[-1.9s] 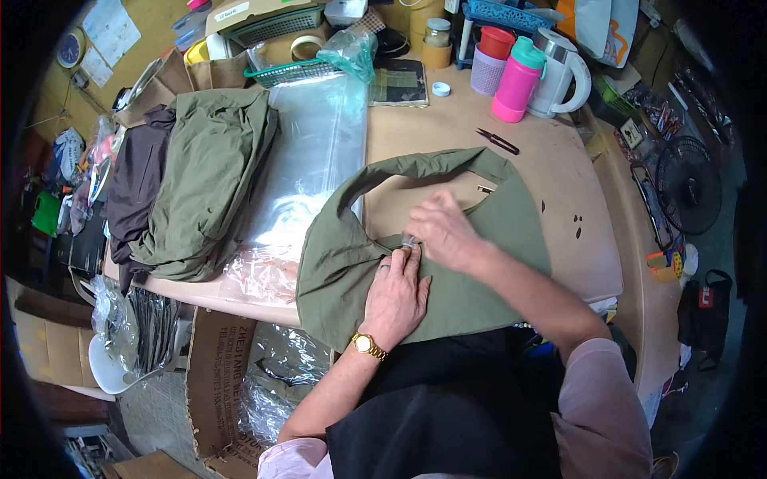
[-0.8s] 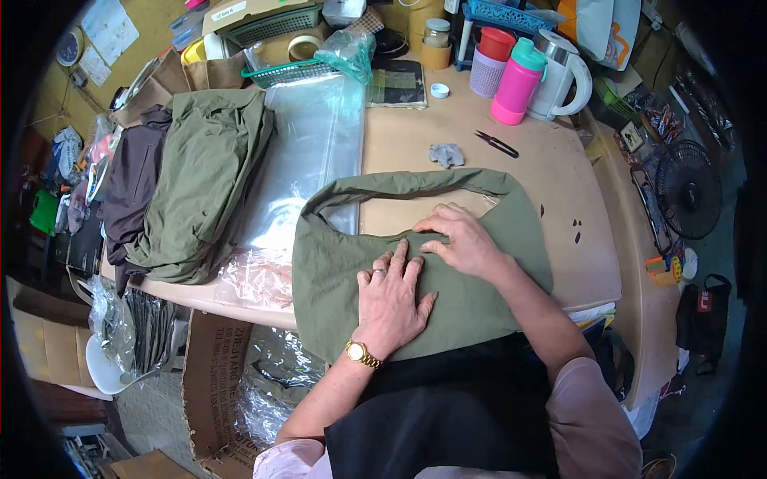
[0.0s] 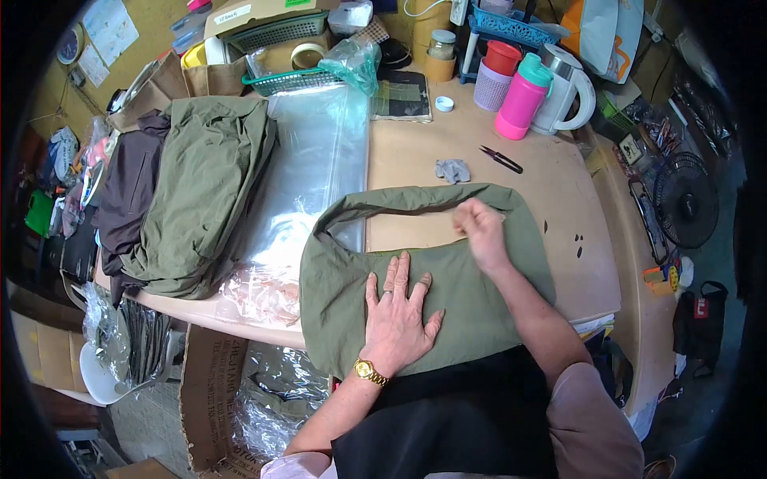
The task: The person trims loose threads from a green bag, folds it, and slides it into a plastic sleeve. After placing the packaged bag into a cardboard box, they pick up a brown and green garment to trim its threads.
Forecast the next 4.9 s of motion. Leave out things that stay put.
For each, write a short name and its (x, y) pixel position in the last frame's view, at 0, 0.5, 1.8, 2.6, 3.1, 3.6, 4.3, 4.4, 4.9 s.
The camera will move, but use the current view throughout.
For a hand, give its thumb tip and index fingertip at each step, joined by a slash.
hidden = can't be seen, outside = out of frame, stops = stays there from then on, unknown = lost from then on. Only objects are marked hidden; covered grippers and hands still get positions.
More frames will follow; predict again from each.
olive green shoulder bag: (441, 293) (443, 294) (434, 303) (430, 308) (431, 308) (437, 290) (442, 304) (442, 304) (446, 299)
small grey cloth scrap: (452, 170) (452, 170) (452, 170) (452, 170) (452, 170) (450, 171) (417, 247) (422, 247) (479, 132)
black thread snips: (503, 159) (503, 159) hidden (452, 248) (441, 251) (473, 216) (506, 178) stops
left hand: (440, 310)/(427, 275) (439, 310)/(426, 274) (424, 238)/(413, 238) (426, 239)/(418, 237) (426, 234)/(420, 234) (465, 313)/(453, 278) (461, 323)/(449, 279) (463, 321)/(450, 277) (339, 228)/(324, 190)
right hand: (448, 214)/(451, 223) (432, 235)/(434, 240) (446, 226)/(447, 214) (448, 249)/(460, 236) (445, 251)/(455, 242) (478, 163)/(474, 147) (428, 250)/(427, 249) (438, 252)/(435, 251) (522, 166)/(528, 159)

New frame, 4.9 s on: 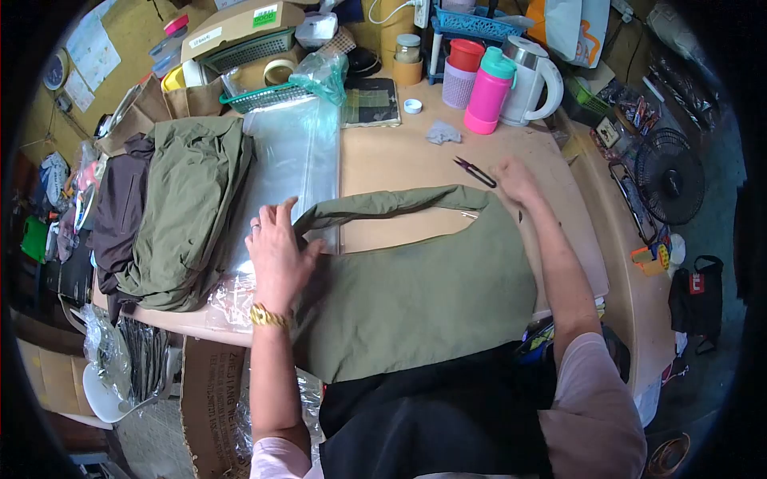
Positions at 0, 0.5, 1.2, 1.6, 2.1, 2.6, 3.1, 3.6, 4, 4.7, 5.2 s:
olive green shoulder bag: (417, 293) (421, 293) (426, 293) (446, 266) (443, 295) (450, 307) (438, 300) (438, 309) (449, 323) (439, 348) (445, 381)
black thread snips: (476, 172) (476, 172) (455, 152) stops
left hand: (309, 233)/(292, 198) (276, 254)/(273, 248) (429, 374)/(429, 300) (374, 337)/(388, 280) (334, 299)/(330, 290) (336, 365)/(344, 343) (330, 221)/(310, 193) (290, 241)/(293, 241) (270, 249)/(284, 232) (419, 250)/(398, 252) (376, 327)/(368, 317)
right hand: (491, 159)/(497, 152) (520, 227)/(525, 219) (470, 162)/(466, 151) (525, 285)/(523, 270) (518, 262)/(522, 256) (547, 304)/(540, 279) (505, 179)/(520, 167) (541, 215)/(539, 214) (569, 218)/(570, 215) (434, 255)/(449, 245) (506, 282)/(514, 278)

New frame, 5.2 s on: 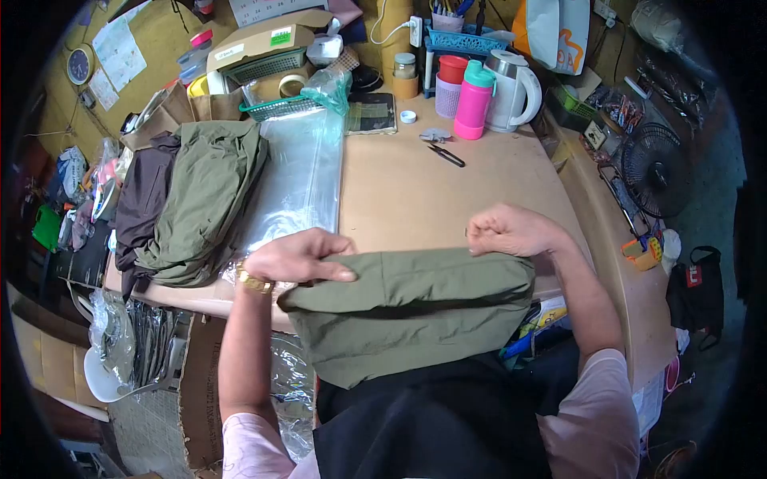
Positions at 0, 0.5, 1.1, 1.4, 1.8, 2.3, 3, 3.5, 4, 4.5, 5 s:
olive green shoulder bag: (410, 314) (398, 221) (406, 226) (414, 250) (415, 249) (414, 245) (431, 236) stops
clear plastic sleeve: hidden hidden hidden hidden hidden hidden (268, 198) (277, 201) (271, 197) (275, 198) (262, 212)
left hand: (356, 272)/(351, 268) (321, 265)/(332, 207) (318, 241)/(313, 230) (327, 280)/(327, 270) (314, 296)/(318, 273) (288, 296)/(282, 252) (272, 233)/(260, 210) (267, 212)/(264, 217) (247, 229)/(246, 212) (231, 256)/(229, 244) (223, 294)/(231, 286)
right hand: (471, 242)/(479, 241) (487, 175)/(492, 166) (503, 232)/(510, 228) (510, 254)/(510, 248) (523, 266)/(515, 248) (458, 254)/(462, 216) (257, 255)/(252, 250) (267, 308)/(257, 302) (253, 238)/(252, 202) (245, 262)/(242, 237) (247, 266)/(243, 253)

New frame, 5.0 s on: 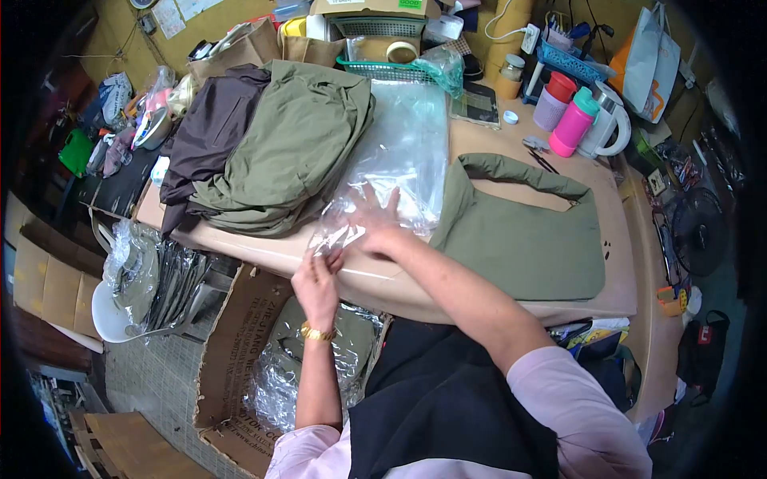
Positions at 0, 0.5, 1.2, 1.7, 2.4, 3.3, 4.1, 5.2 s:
clear plastic sleeve: (381, 174) (217, 359) (477, 358) (546, 287) (507, 318) (524, 327) (519, 334) (511, 341)
left hand: (315, 253)/(323, 246) outside (519, 303)/(513, 263) (497, 288)/(510, 238) (512, 340)/(503, 296) (507, 266)/(512, 286) (494, 258)/(491, 284) (487, 273)/(494, 281)
right hand: (344, 227)/(337, 211) (336, 215)/(336, 202) (513, 290)/(501, 291) (616, 259)/(626, 226) (501, 247)/(511, 233) (509, 279)/(520, 287) (504, 284)/(512, 287) (535, 334)/(536, 328)

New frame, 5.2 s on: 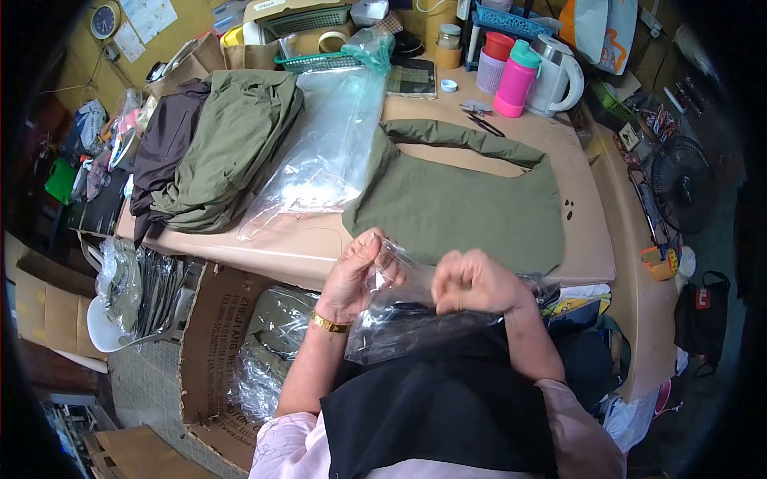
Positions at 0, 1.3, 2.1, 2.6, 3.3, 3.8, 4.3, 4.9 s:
clear plastic sleeve: (413, 311) (412, 292) (404, 281) (438, 257) (411, 251) (443, 271) (443, 258) (333, 99)
left hand: (374, 237)/(388, 246) (295, 212)/(316, 220) (265, 184)/(284, 205) (331, 248)/(347, 245) (290, 206)/(301, 198) (327, 272)/(338, 258) (307, 260)/(316, 259) (222, 180)/(227, 154)
right hand: (442, 303)/(448, 297) (551, 267)/(549, 276) (517, 288)/(501, 293) (553, 216)/(541, 228) (542, 229)/(529, 247) (580, 214)/(559, 223) (587, 224)/(573, 242) (524, 239)/(524, 200)

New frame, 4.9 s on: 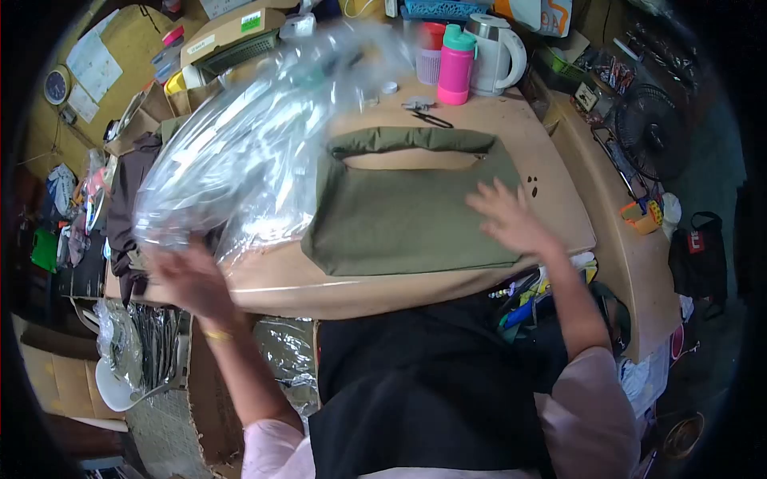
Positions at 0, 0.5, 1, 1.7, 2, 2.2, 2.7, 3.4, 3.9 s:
olive green shoulder bag: (413, 213) (443, 221) (468, 219) (387, 233) (438, 243) (478, 223) (479, 255) (486, 221) (424, 230)
clear plastic sleeve: (258, 138) (347, 169) (417, 183) (282, 211) (296, 230) (321, 233) (452, 129) (409, 152) (417, 214)
left hand: (174, 240)/(174, 214) (418, 247)/(377, 228) (452, 276)/(432, 237) (240, 263)/(243, 293) (265, 297)/(251, 273) (256, 267)/(233, 213) (350, 207)/(400, 160) (444, 244)/(464, 154) (460, 335)/(499, 271)
right hand: (484, 229)/(477, 189) (514, 284)/(497, 257) (516, 201)/(498, 194) (359, 241)/(346, 233) (425, 231)/(421, 217) (492, 206)/(487, 185) (470, 183)/(440, 168) (422, 133)/(419, 102) (382, 209)/(379, 175)

